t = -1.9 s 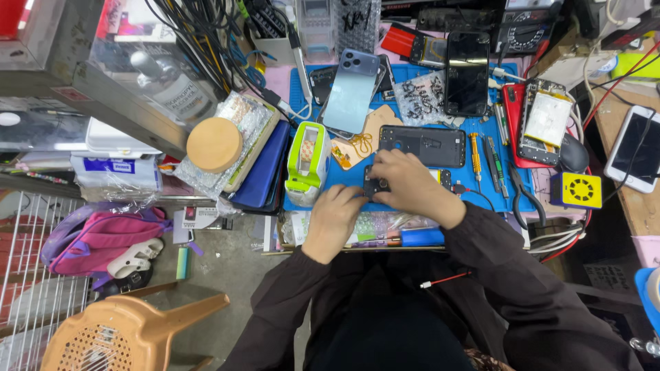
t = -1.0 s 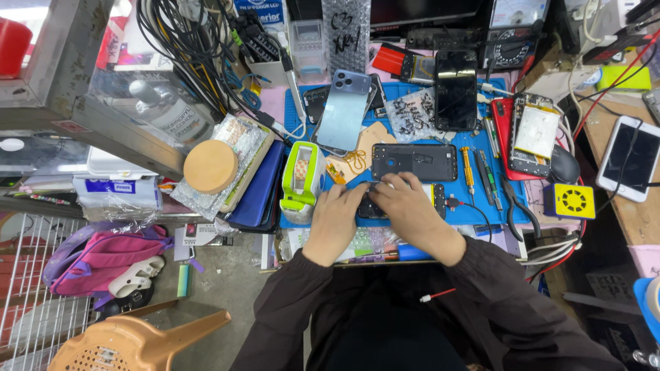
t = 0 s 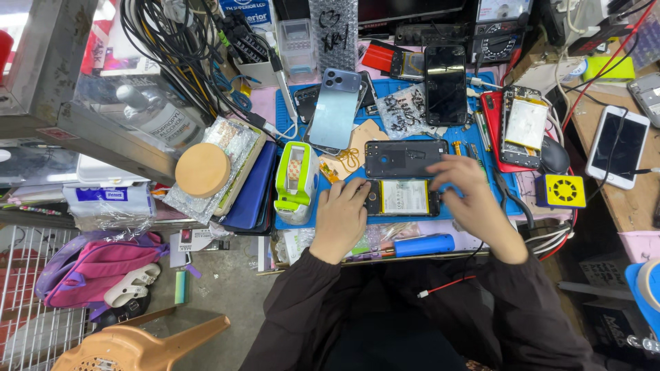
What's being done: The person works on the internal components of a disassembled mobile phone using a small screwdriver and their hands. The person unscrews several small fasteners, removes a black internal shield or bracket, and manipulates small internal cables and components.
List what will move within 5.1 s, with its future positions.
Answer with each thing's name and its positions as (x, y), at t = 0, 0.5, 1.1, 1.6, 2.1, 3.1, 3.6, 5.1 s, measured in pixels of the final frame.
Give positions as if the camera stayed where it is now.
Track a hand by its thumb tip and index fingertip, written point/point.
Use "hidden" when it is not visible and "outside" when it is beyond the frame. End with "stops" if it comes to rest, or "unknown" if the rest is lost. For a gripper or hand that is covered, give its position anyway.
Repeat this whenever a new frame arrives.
gold precision screwdriver: (458, 150) (458, 150) (458, 150) (458, 150) (458, 150) (482, 139) (432, 142) (385, 145)
left hand: (362, 209)/(367, 185) (363, 203)/(369, 181) (372, 219)/(355, 184) (365, 216)/(354, 190) (367, 215)/(355, 190) (379, 225)/(372, 193) (376, 227)/(371, 195) (375, 218)/(361, 192)
right hand: (448, 195)/(436, 189) (506, 184)/(500, 175) (390, 204)/(389, 176) (375, 218)/(361, 178) (378, 217)/(373, 180) (467, 156)/(494, 119) (420, 155)/(440, 122) (375, 155)/(392, 124)

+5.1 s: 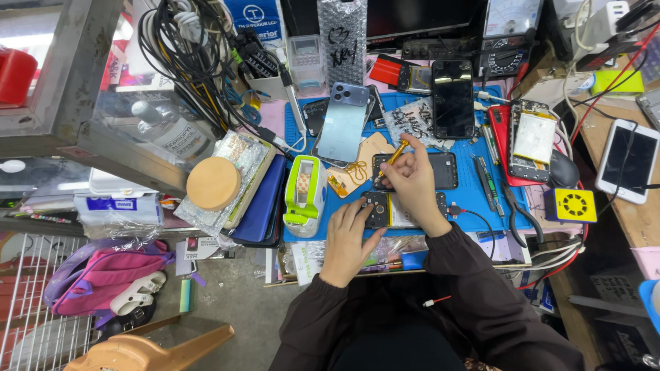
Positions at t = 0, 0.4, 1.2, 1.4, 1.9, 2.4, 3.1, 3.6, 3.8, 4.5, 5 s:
gold precision screwdriver: (394, 158) (392, 158) (396, 159) (397, 160) (400, 161) (391, 167) (373, 177) (366, 175) (363, 173) (377, 163) (366, 173)
right hand: (383, 167)/(401, 137) (380, 168)/(398, 137) outside outside (393, 168)/(416, 137) (385, 177)/(404, 146) (374, 184)/(378, 159) (370, 186)/(369, 164) (358, 177)/(361, 162) (367, 169)/(377, 154) (364, 186)/(367, 162)

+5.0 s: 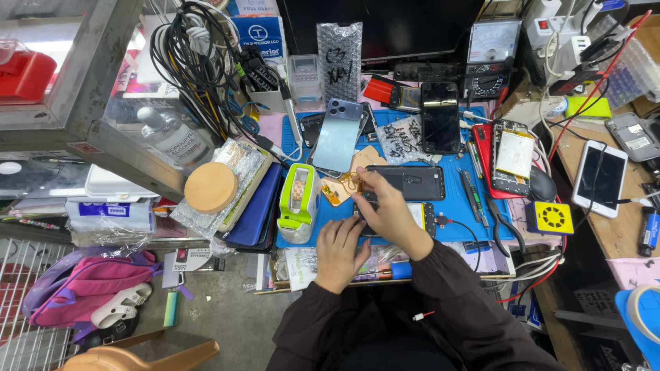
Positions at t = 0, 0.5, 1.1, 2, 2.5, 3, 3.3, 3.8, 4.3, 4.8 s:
gold precision screwdriver: (360, 183) (443, 157) (442, 156) (378, 197) (379, 197) (379, 196) (379, 196) (380, 196) (380, 194) (384, 198)
left hand: (367, 241)/(362, 221) (366, 244)/(361, 224) (362, 242)/(359, 227) (354, 240)/(352, 229) (355, 240)/(353, 229) (355, 240)/(353, 230) (355, 240)/(354, 232) (355, 240)/(353, 232) (356, 244)/(358, 230) (354, 238)/(356, 229)
right hand: (357, 196)/(361, 173) (432, 160)/(460, 143) (434, 156)/(459, 138) (371, 201)/(383, 178) (372, 201)/(384, 178) (372, 200)/(384, 178) (371, 200)/(384, 178) (373, 200)/(386, 176) (372, 200)/(386, 176) (378, 203)/(393, 178)

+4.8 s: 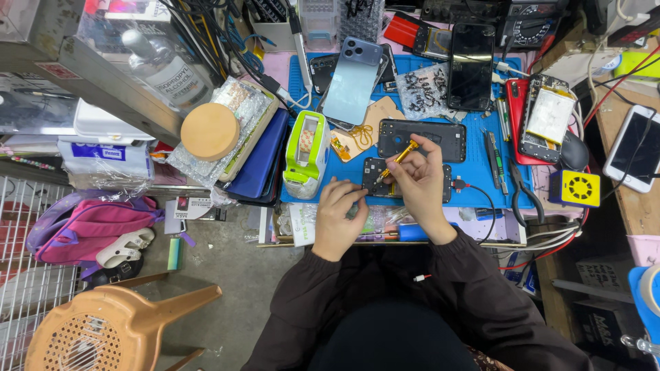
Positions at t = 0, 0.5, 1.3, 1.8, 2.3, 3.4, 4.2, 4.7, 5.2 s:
gold precision screwdriver: (399, 159) (392, 166) (380, 180) (369, 178) (370, 180) (376, 180) (437, 129) (405, 155) (401, 157)
left hand: (362, 200)/(365, 191) (362, 199)/(364, 190) (371, 199)/(367, 183) (349, 203)/(362, 187) (354, 205)/(364, 192) (352, 208)/(362, 192) (372, 210)/(377, 187) (365, 207)/(369, 190) (368, 204)/(368, 190)
right hand: (392, 164)/(411, 136) (385, 176)/(403, 145) (370, 183)/(374, 170) (371, 185)/(373, 172) (366, 182)/(372, 162) (370, 189)/(379, 169) (429, 129)/(456, 110) (398, 160)/(415, 136) (394, 162)/(411, 136)

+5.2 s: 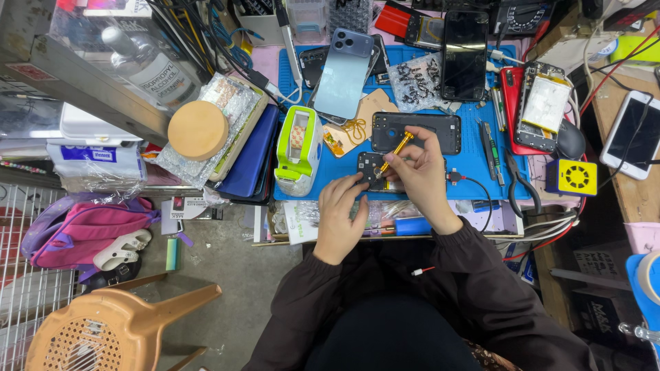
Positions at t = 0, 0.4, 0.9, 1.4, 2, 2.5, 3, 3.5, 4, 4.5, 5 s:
gold precision screwdriver: (397, 150) (397, 152) (398, 152) (399, 154) (388, 164) (399, 155) (373, 185) (373, 176) (377, 170) (380, 163) (385, 165)
right hand: (390, 156)/(406, 130) (390, 157)/(406, 129) (389, 158)/(407, 130) (393, 160)/(410, 134) (383, 173)/(400, 143) (393, 162)/(411, 134) (382, 190)/(378, 171) (377, 184)/(379, 168) (372, 179)/(376, 170) (375, 180)/(383, 156) (373, 184)/(372, 165)

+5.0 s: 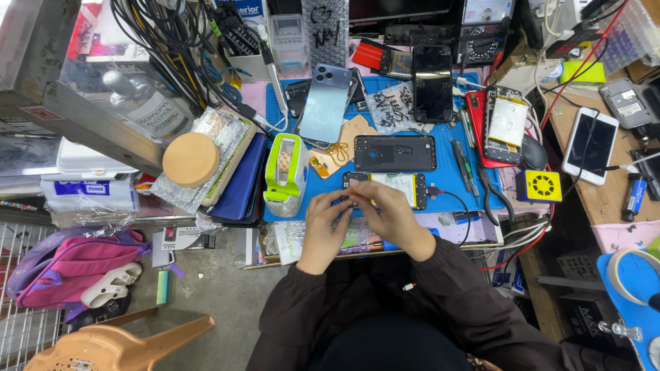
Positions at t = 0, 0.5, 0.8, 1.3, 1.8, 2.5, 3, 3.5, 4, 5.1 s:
gold precision screwdriver: (365, 183) (369, 184) (371, 185) (414, 131) (410, 146) (401, 160) (402, 183) (390, 216) (389, 215) (393, 178)
left hand: (349, 212)/(351, 200) (349, 214)/(351, 202) (350, 215)/(354, 201) (375, 220)/(368, 191) (360, 199)/(356, 182) (362, 194)/(363, 190) (349, 195)/(360, 189) (345, 201)/(355, 192) (344, 201)/(354, 191) (364, 215)/(363, 200)
right hand: (355, 202)/(353, 184) (352, 199)/(355, 182) (369, 196)/(380, 168) (406, 140)/(429, 115) (406, 151)/(426, 127) (397, 167)/(420, 138) (393, 192)/(429, 172) (383, 216)/(415, 223) (384, 215)/(414, 220) (390, 187)/(408, 156)

